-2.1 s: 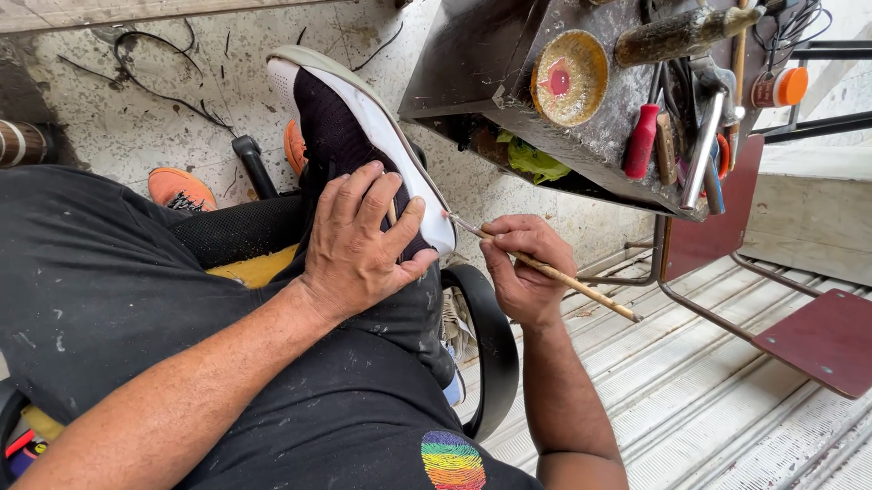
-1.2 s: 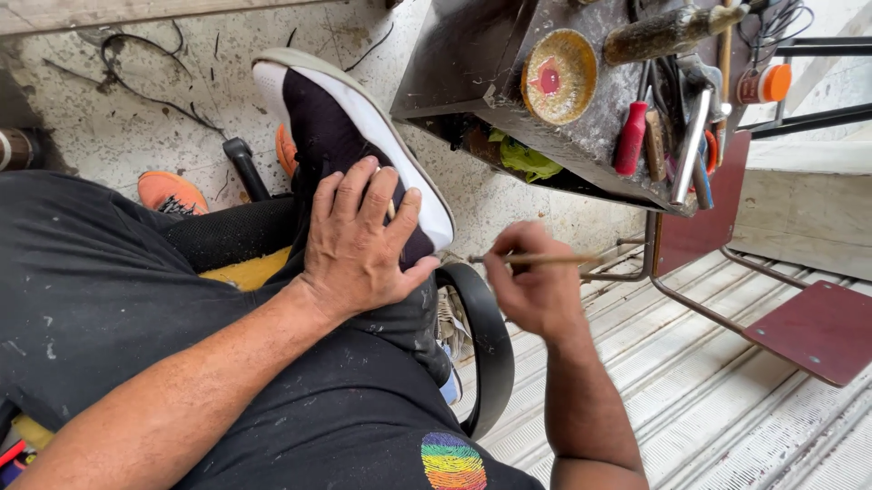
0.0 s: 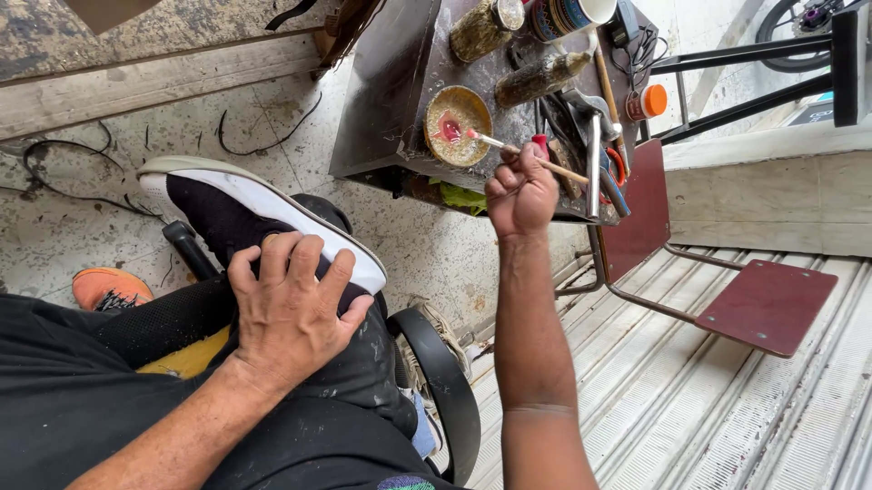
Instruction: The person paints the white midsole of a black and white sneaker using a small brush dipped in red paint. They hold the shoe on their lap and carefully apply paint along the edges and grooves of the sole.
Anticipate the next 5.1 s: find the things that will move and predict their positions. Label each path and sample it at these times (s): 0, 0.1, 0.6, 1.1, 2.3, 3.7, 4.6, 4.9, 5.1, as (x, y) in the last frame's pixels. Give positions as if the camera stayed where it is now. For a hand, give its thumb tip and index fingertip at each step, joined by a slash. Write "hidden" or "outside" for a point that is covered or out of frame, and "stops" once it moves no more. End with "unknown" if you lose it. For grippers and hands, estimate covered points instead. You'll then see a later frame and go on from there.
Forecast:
wooden-handled paintbrush: (529, 158) (531, 169) (523, 194) (491, 298) (448, 289) (461, 295) (433, 269) (457, 277) (456, 288)
left hand: (357, 294)/(346, 260) (354, 298)/(344, 261) (362, 301)/(350, 254) (356, 305)/(352, 246) (366, 293)/(334, 270) (361, 289)/(328, 259) stops
right hand: (529, 146)/(529, 152) (532, 150)/(527, 157) (515, 190)/(520, 187) (434, 285)/(452, 286) (387, 266)/(396, 277) (407, 281)/(413, 293) (370, 252)/(379, 259) (394, 261)/(402, 279) (394, 264)/(398, 276)

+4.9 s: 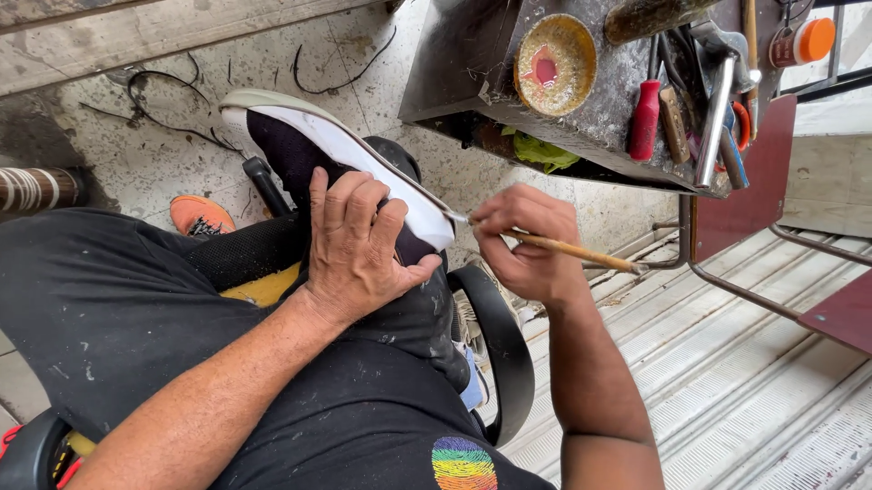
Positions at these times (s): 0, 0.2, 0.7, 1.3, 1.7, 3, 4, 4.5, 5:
black and white sneaker: (327, 158) (328, 159) (335, 161) (329, 172) (326, 166) (328, 167) (326, 171) (317, 181) (351, 199)
wooden-handled paintbrush: (542, 242) (538, 254) (554, 279) (644, 100) (660, 92) (539, 280) (547, 271) (542, 243) (539, 236)
left hand: (430, 246)/(400, 214) (431, 245)/(401, 213) (427, 244)/(396, 211) (430, 262)/(449, 229) (428, 256)/(445, 212) (436, 256)/(448, 204) (438, 275)/(440, 180) (439, 287)/(425, 143) (383, 315)/(412, 132)
right hand: (473, 218)/(480, 239) (471, 221)/(476, 234) (497, 261)/(498, 270) (584, 85)/(602, 80) (596, 73)/(620, 75) (485, 246)/(498, 261) (491, 242)/(504, 258) (481, 222)/(500, 231) (482, 219)/(498, 229)

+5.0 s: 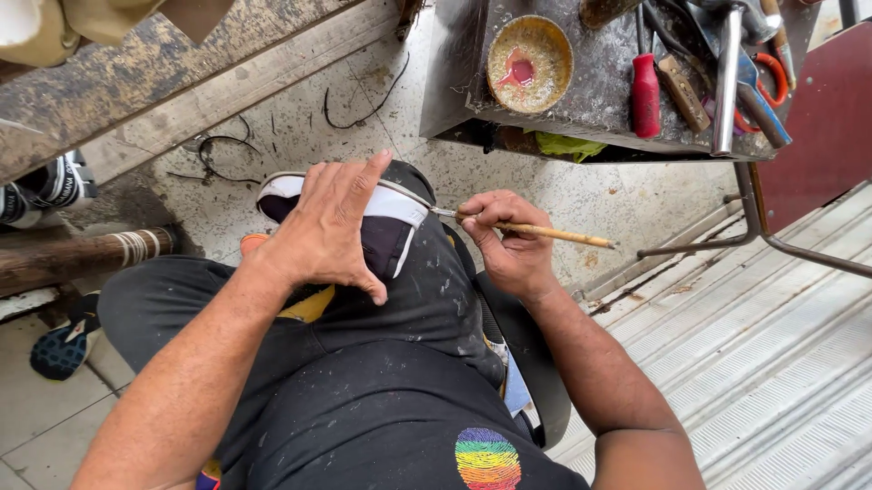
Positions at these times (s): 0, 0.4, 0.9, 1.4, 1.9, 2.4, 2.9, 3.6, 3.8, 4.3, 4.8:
black and white sneaker: (341, 218) (336, 214) (327, 213) (330, 216) (309, 216) (310, 213) (311, 230) (322, 254) (319, 254) (318, 261) (381, 237)
wooden-handled paintbrush: (520, 227) (501, 206) (506, 214) (510, 229) (428, 173) (511, 211) (526, 233) (459, 160) (435, 166) (415, 151) (456, 198)
left hand: (386, 318)/(386, 151) (399, 300)/(392, 152) (400, 300)/(396, 158) (406, 302)/(398, 158) (411, 298)/(370, 130) (410, 295)/(379, 137) (427, 297)/(386, 160) (395, 304)/(398, 168) (402, 294)/(396, 164) (411, 294)/(377, 156) (410, 261)/(340, 158)
right hand: (462, 219)/(480, 227) (438, 201)/(457, 207) (446, 200)/(460, 213) (449, 211)/(465, 222) (387, 183)/(388, 189) (456, 215)/(467, 222) (494, 237)/(490, 241) (436, 208)/(442, 201) (432, 209)/(436, 202) (408, 205)/(408, 181) (411, 239)/(449, 165)

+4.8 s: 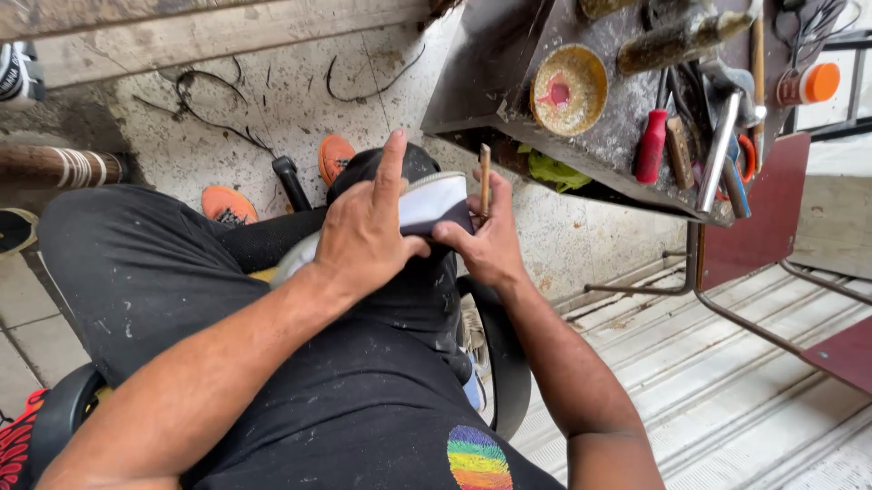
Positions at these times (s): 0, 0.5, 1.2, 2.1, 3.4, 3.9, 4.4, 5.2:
black and white sneaker: (406, 218) (389, 240) (354, 250) (362, 241) (389, 237) (377, 238) (368, 244) (382, 236)
wooden-handled paintbrush: (485, 197) (490, 182) (391, 276) (367, 369) (431, 167) (432, 166) (432, 166) (425, 172)
left hand: (427, 248)/(395, 130) (333, 173)/(338, 130) (321, 202)/(324, 161) (311, 200)/(333, 155) (388, 304)/(381, 159) (339, 358)/(338, 221) (305, 414)/(308, 275) (375, 355)/(349, 211)
right hand: (436, 227)/(481, 164) (431, 199)/(470, 154) (388, 239)/(374, 222) (349, 364)/(347, 344) (422, 169)/(434, 140) (424, 169)/(435, 138) (426, 170)/(433, 139) (429, 176)/(418, 143)

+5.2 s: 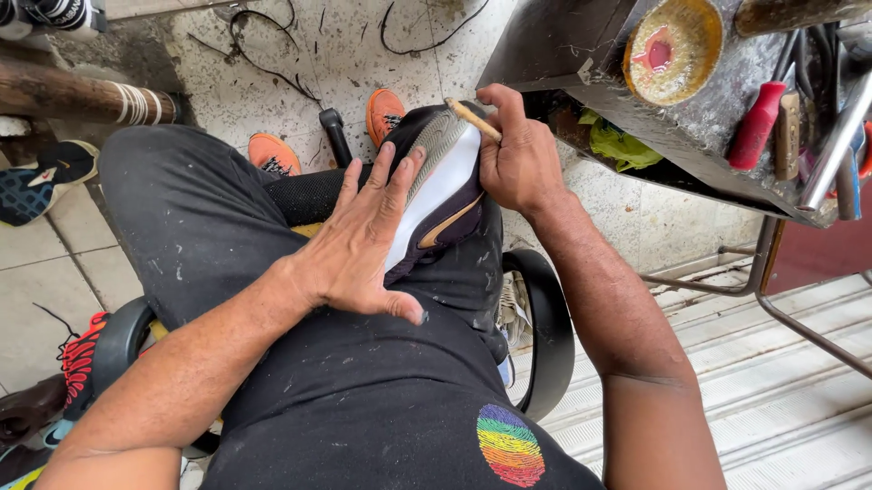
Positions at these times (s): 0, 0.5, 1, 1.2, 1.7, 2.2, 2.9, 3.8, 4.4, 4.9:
black and white sneaker: (436, 197) (444, 198) (431, 195) (424, 202) (412, 209) (420, 199) (418, 201) (417, 194) (406, 206) (418, 199)
wooden-handled paintbrush: (488, 131) (486, 133) (485, 129) (489, 129) (489, 129) (697, 165) (546, 201) (480, 287) (536, 218) (461, 279)
left hand: (420, 323)/(408, 166) (425, 312)/(430, 158) (385, 345)/(391, 191) (367, 362)/(373, 214) (343, 388)/(347, 244) (387, 306)/(377, 184) (398, 301)/(378, 184) (393, 302)/(374, 183) (390, 313)/(371, 189) (392, 320)/(381, 194)
right hand: (491, 136)/(484, 97) (492, 138)/(490, 103) (487, 134)/(487, 101) (487, 132)/(488, 101) (486, 133)/(487, 104) (670, 124)/(622, 110) (464, 179)/(478, 187) (404, 270)/(401, 285) (457, 169)/(455, 187) (424, 299)/(427, 307)

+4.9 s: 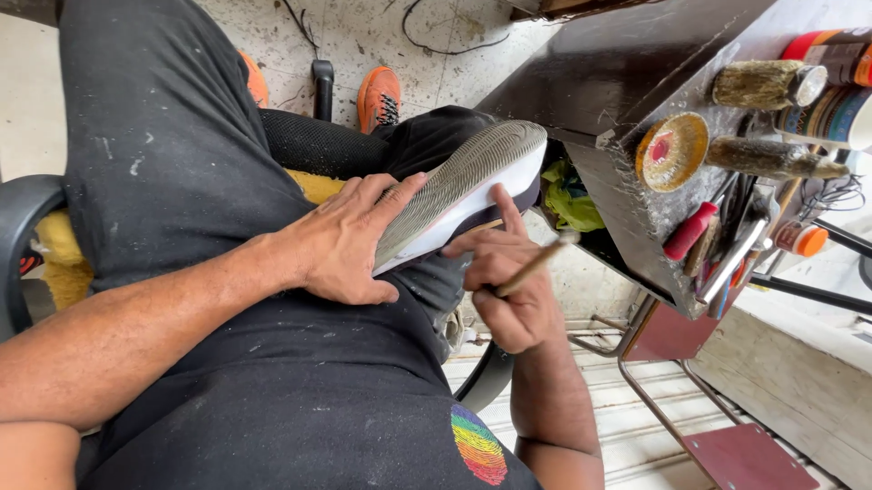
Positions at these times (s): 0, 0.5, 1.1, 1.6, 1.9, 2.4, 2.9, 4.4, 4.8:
black and white sneaker: (461, 191) (474, 196) (467, 197) (466, 197) (469, 192) (469, 202) (483, 227) (465, 231) (467, 231)
wooden-handled paintbrush: (518, 279) (379, 361) (540, 312) (505, 276) (653, 302) (697, 319) (750, 219) (598, 317) (606, 338)
left hand: (391, 299)/(422, 172) (403, 293)/(436, 183) (396, 300)/(428, 175) (421, 306)/(425, 175) (401, 310)/(436, 171) (429, 246)/(468, 151) (510, 215)/(492, 188) (506, 205)/(481, 199) (503, 205)/(479, 198)
right hand: (477, 288)/(468, 296) (402, 353)/(400, 346) (484, 323)/(471, 332) (490, 349)/(474, 353) (662, 326)/(660, 282) (659, 278)/(660, 271) (711, 185)/(722, 178) (537, 254)/(549, 266) (556, 251)/(565, 265)

